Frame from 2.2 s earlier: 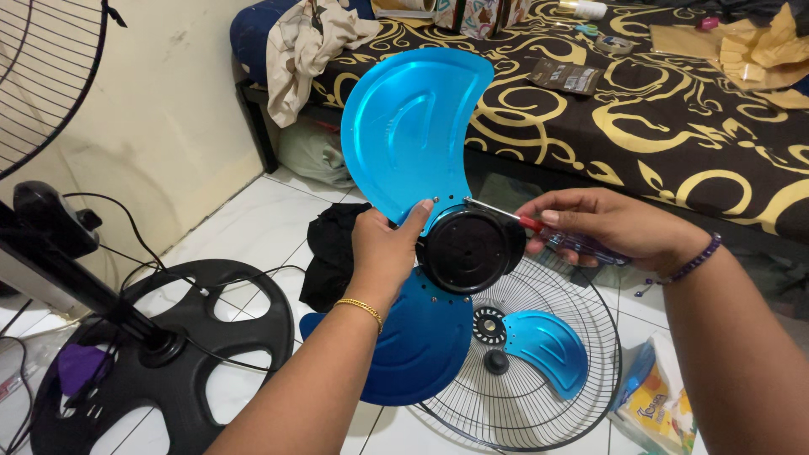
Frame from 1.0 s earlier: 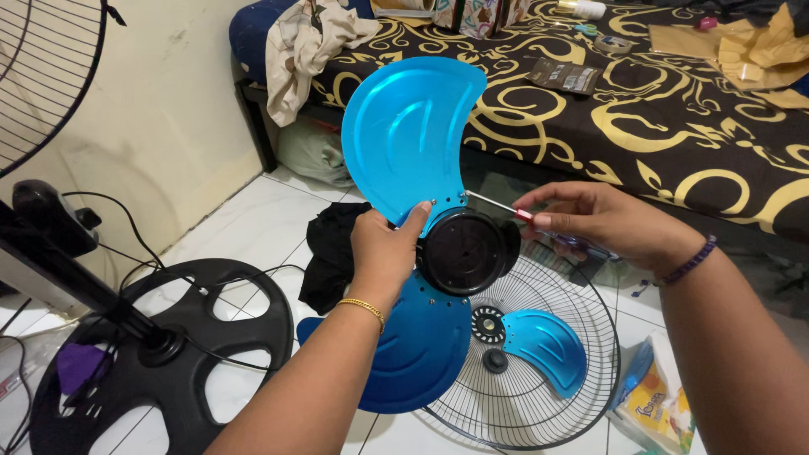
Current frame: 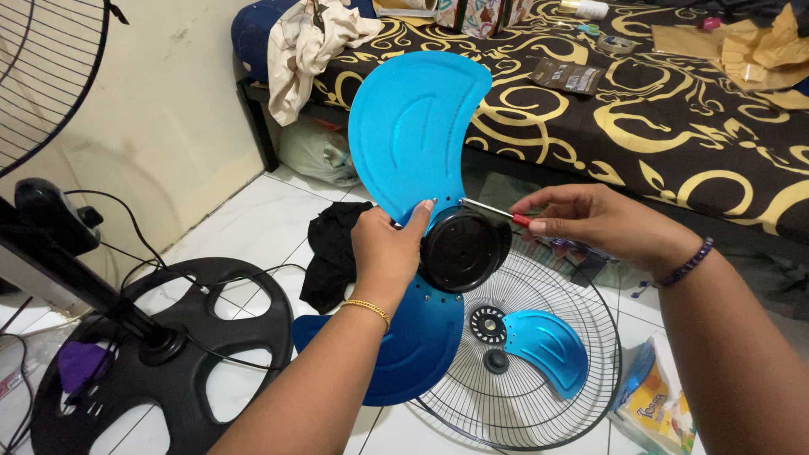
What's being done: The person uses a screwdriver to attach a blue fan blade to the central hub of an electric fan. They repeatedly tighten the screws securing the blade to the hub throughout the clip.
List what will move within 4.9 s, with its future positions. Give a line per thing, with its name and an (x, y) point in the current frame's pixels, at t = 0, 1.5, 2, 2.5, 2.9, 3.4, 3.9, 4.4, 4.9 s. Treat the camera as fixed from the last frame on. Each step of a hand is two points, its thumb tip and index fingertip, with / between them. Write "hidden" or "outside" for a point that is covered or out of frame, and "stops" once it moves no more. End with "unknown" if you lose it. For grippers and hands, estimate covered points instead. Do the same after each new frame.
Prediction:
screwdriver with red and clear handle: (531, 224) (521, 219) (527, 207) (528, 203) (532, 197) (532, 201) (532, 220) (531, 225) (530, 226)
left hand: (431, 203)/(420, 230) (422, 202)/(421, 203) (425, 202)/(424, 201) (427, 202)/(426, 202) (431, 205)/(430, 208) (431, 203)/(430, 206) (431, 204)/(415, 235) stops
right hand: (532, 227)/(513, 216) (532, 242)/(508, 207) (540, 234)/(512, 198) (544, 228)/(512, 190) (557, 212)/(517, 186) (557, 213)/(513, 189) (542, 241)/(520, 207) (537, 235)/(521, 219) (536, 234)/(519, 220)

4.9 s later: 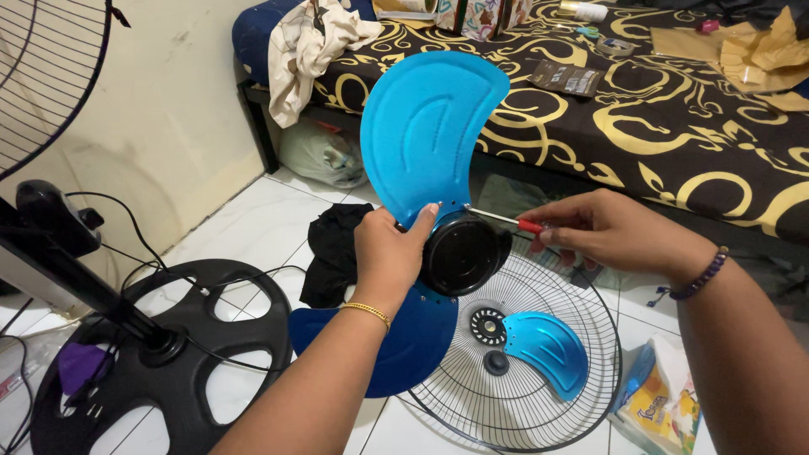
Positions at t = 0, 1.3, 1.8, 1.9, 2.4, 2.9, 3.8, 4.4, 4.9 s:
blue fan blade assembly with black hub: (437, 236) (437, 250) (436, 252) (436, 253) (439, 250) (440, 250) (445, 251) (450, 249) (460, 271)
screwdriver with red and clear handle: (531, 227) (565, 236) (562, 254) (564, 255) (556, 255) (557, 263) (584, 251) (627, 255) (617, 228)
small metal screw: (466, 209) (509, 175) (531, 190) (532, 191) (509, 193) (520, 197) hidden hidden hidden
left hand: (437, 206)/(419, 231) (436, 218)/(427, 233) (436, 220)/(430, 231) (437, 219)/(430, 232) (437, 218)/(430, 222) (438, 217)/(435, 216) (444, 219)/(441, 222) (451, 215)/(442, 234) (458, 228)/(460, 233)
right hand: (537, 235)/(520, 221) (542, 205)/(511, 207) (546, 178)/(503, 224) (553, 173)/(503, 226) (528, 208)/(502, 218) (533, 213)/(502, 217) (525, 194)/(511, 205) (525, 198)/(523, 197) (521, 212)/(526, 206)

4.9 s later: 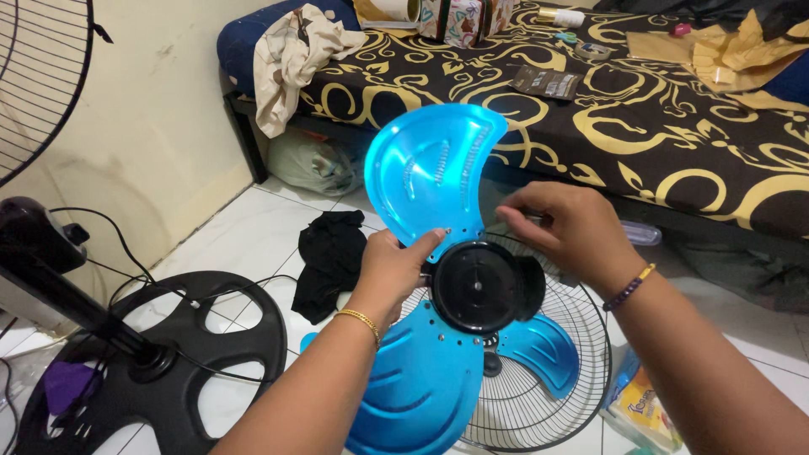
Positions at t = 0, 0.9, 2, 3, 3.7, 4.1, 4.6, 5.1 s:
screwdriver with red and clear handle: (594, 227) (571, 255) (539, 224) (532, 225) hidden hidden hidden (588, 251)
small metal screw: hidden (513, 222) (480, 229) (478, 232) stops
right hand: (502, 215)/(507, 209) (515, 229)/(497, 224) (490, 233)/(482, 221) (490, 239)/(482, 229) (495, 240)/(484, 230) (495, 239)/(486, 228) (499, 234)/(495, 223) (557, 199)/(531, 211)

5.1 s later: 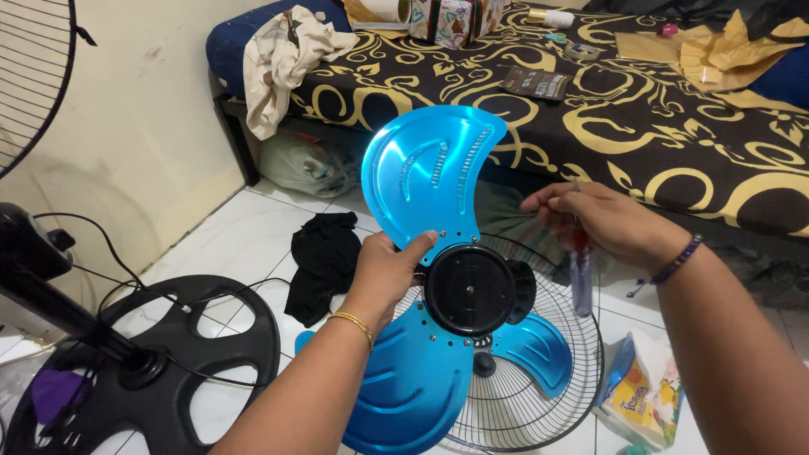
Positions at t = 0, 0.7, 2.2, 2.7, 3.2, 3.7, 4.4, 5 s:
blue fan blade assembly with black hub: (441, 274) (433, 267) (433, 257) (432, 256) (433, 256) (433, 254) (427, 247) (424, 245)
screwdriver with red and clear handle: (580, 253) (559, 236) (518, 247) (518, 248) (517, 244) (512, 245) (501, 239) (498, 236)
small metal screw: (475, 238) (463, 231) (460, 225) (461, 224) (458, 228) (456, 227) (448, 220) (443, 215)
left hand: (434, 233)/(439, 240) (424, 231)/(425, 243) (425, 224)/(423, 236) (425, 224)/(424, 234) (431, 228)/(418, 245) (431, 231)/(409, 258) (422, 224)/(404, 251) (418, 222)/(407, 236)
right hand: (548, 201)/(523, 213) (552, 243)/(541, 222) (510, 255)/(489, 232) (511, 262)/(488, 226) (506, 261)/(493, 236) (517, 269)/(492, 238) (504, 261)/(489, 229) (506, 252)/(499, 229)

